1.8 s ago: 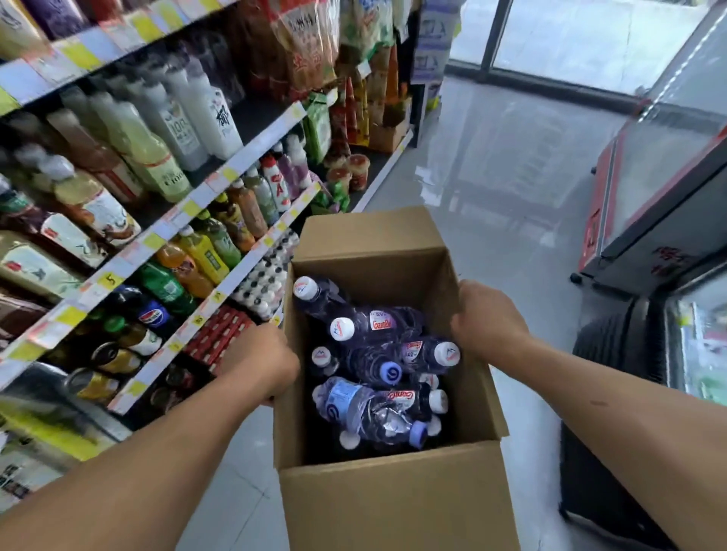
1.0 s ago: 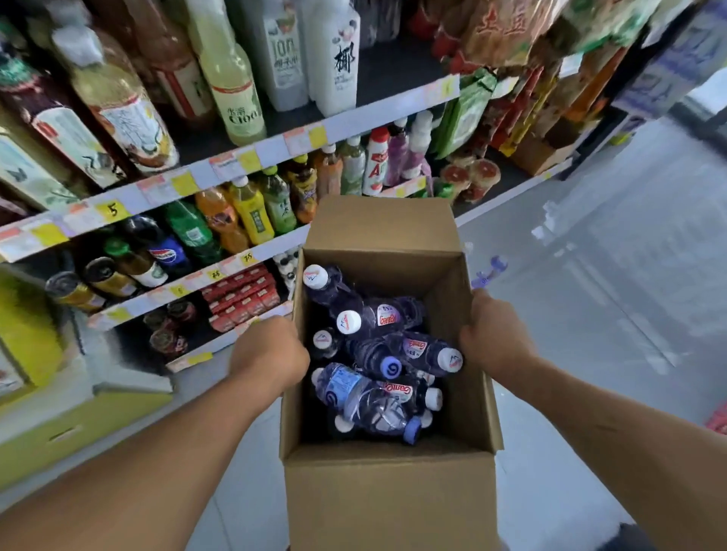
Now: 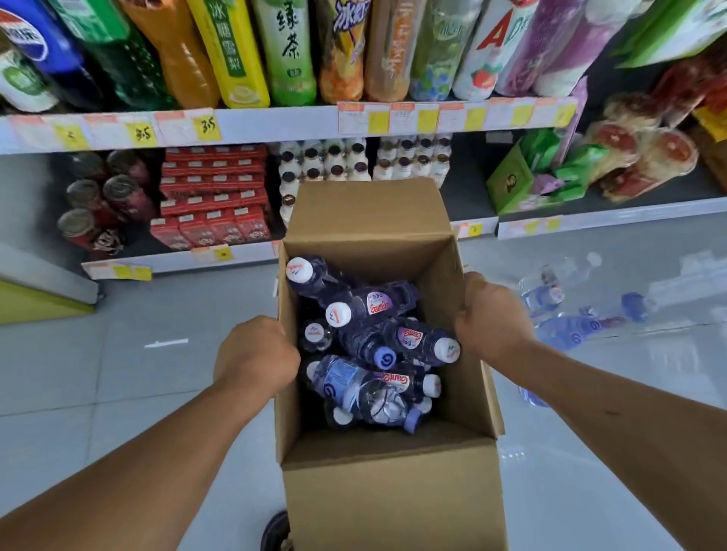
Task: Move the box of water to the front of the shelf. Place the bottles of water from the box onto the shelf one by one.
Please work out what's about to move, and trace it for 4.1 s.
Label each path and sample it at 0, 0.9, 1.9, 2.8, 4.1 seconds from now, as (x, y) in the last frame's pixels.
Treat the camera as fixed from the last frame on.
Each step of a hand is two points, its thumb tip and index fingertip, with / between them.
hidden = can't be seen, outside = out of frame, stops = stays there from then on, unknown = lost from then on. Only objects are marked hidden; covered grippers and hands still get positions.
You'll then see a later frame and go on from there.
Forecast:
tall white-capped Ganten water bottle: (371, 304) (371, 304) (371, 304) (371, 304) (356, 310)
left hand: (274, 352)/(279, 356) (328, 128)/(291, 76) unknown
right hand: (468, 308)/(468, 292) (565, 126)/(545, 77) unknown

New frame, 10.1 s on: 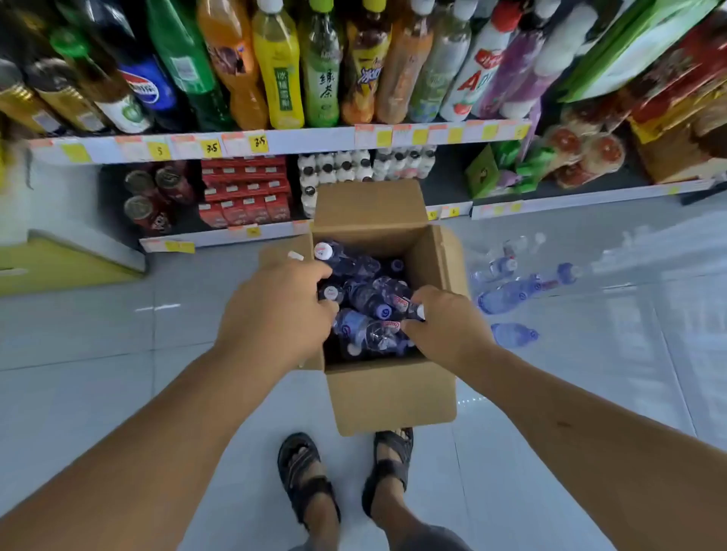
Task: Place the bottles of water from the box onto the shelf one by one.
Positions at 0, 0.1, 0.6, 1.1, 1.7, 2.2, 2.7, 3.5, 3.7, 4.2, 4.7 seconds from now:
tall white-capped Ganten water bottle: (344, 261) (344, 261) (338, 259) (403, 237) hidden hidden hidden hidden hidden hidden hidden
left hand: (334, 299)/(334, 275) (325, 316)/(330, 296) (322, 294)/(319, 272) (360, 282)/(362, 247) unknown
right hand: (406, 319)/(415, 302) (382, 311)/(390, 286) (339, 271)/(351, 249) (379, 271)/(402, 229) unknown

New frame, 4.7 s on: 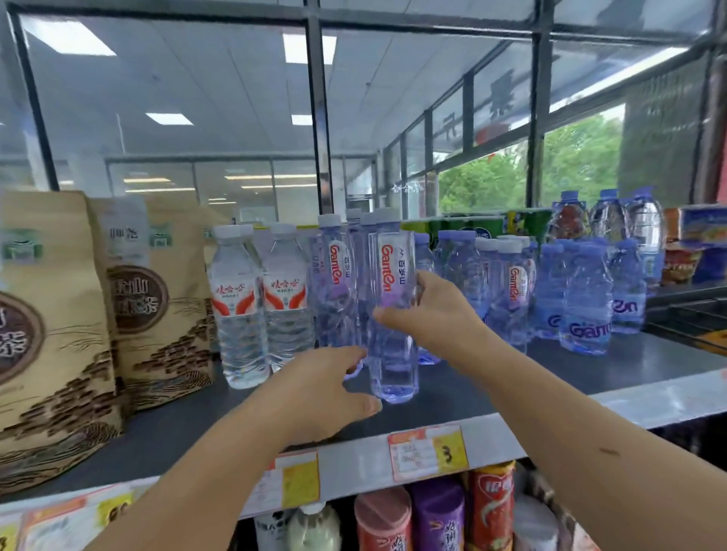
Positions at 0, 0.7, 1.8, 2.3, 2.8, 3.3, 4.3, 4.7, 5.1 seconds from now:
tall white-capped Ganten water bottle: (391, 307) (341, 308) hidden hidden hidden hidden hidden (339, 309) (339, 309)
left hand: (382, 395)/(371, 345) (349, 383)/(344, 343) outside outside outside outside unknown
right hand: (373, 313)/(386, 294) (319, 316)/(346, 287) outside outside outside outside unknown

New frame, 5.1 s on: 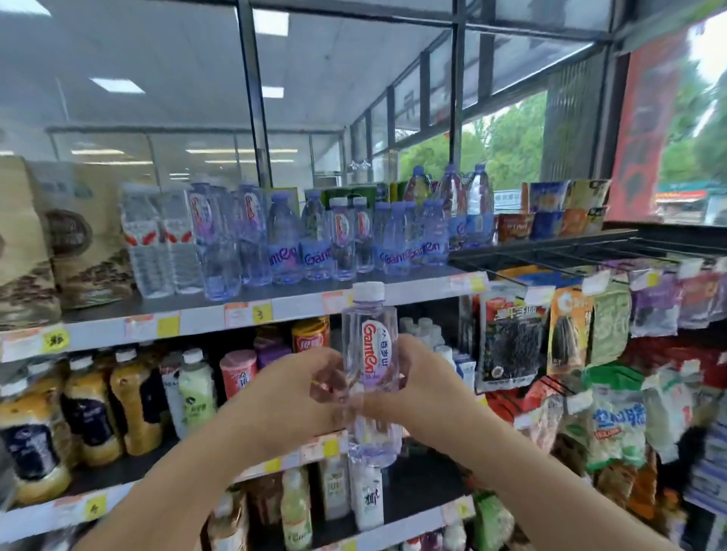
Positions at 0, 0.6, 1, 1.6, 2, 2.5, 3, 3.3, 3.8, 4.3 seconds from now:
small white-capped Ganten water bottle: (371, 375) (382, 243) (371, 228) (374, 237) (368, 233) (366, 232) (369, 230) (371, 236) hidden hidden
left hand: (372, 409)/(363, 372) (350, 285)/(354, 272) (348, 266)/(348, 256) (353, 267)/(348, 259) (358, 269)/(353, 260) (358, 272)/(353, 254) (364, 272)/(359, 258) (367, 283)/(366, 272) outside outside
right hand: (347, 400)/(367, 359) (366, 268)/(380, 250) (358, 248)/(372, 231) (368, 258)/(390, 252) (369, 254)/(381, 256) (363, 241)/(373, 243) (361, 251)/(371, 252) (371, 279)/(383, 284) outside outside

